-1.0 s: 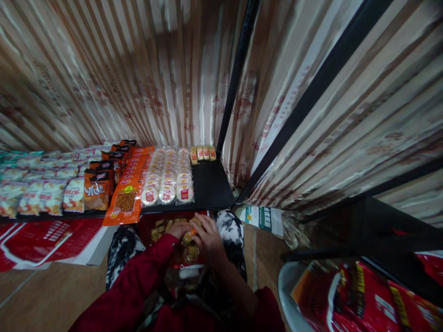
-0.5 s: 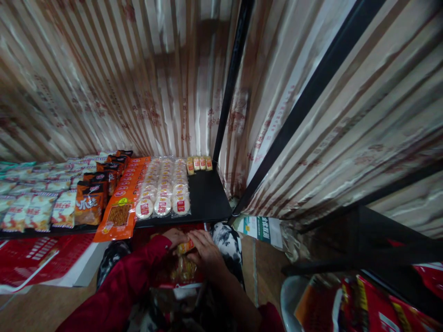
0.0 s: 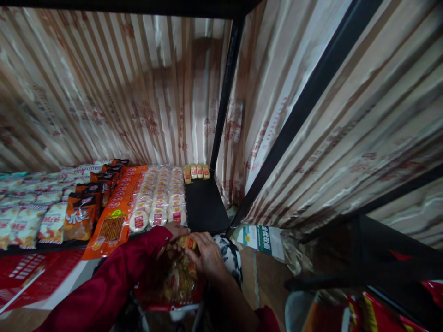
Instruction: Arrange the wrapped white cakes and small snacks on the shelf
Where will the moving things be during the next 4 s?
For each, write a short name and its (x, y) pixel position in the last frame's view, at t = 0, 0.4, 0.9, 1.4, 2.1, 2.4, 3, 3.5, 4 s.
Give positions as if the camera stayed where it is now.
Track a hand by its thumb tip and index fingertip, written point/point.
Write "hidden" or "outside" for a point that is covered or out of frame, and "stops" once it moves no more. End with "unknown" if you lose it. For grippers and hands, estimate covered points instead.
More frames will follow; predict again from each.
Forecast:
small yellow wrapped snack: (186, 243) (195, 218) (198, 192) (200, 183) (199, 175) (196, 175) stops
left hand: (195, 229)/(187, 240) (202, 205)/(194, 216) (199, 195)/(199, 191) (196, 187)/(199, 183) (191, 185)/(193, 181) (191, 185)/(193, 181) (191, 185)/(193, 183) stops
right hand: (189, 250)/(188, 238) (195, 223)/(197, 219) (199, 199)/(200, 196) (200, 186)/(201, 186) (196, 179)/(200, 178) (197, 179)/(198, 177) (196, 180)/(196, 179) stops

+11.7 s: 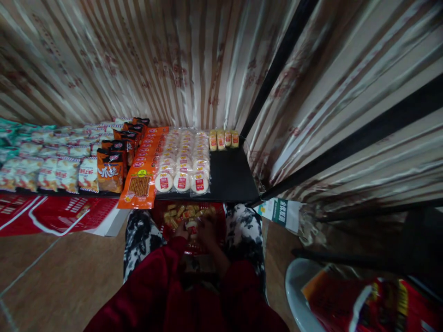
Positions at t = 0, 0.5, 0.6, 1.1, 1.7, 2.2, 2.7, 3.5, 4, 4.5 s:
wrapped round white cake: (192, 226) (192, 230) (192, 230) (189, 228) (185, 223) (178, 214) (168, 204) (171, 195) (166, 192) (165, 190)
right hand: (200, 223)/(196, 220) (199, 221)/(195, 220) (198, 221)/(195, 220) (196, 226)/(194, 222) (191, 228)/(189, 226) (185, 217)/(182, 211) (176, 204)/(175, 198) (180, 197)/(181, 191) (174, 193)/(173, 188) (175, 190)/(171, 185)

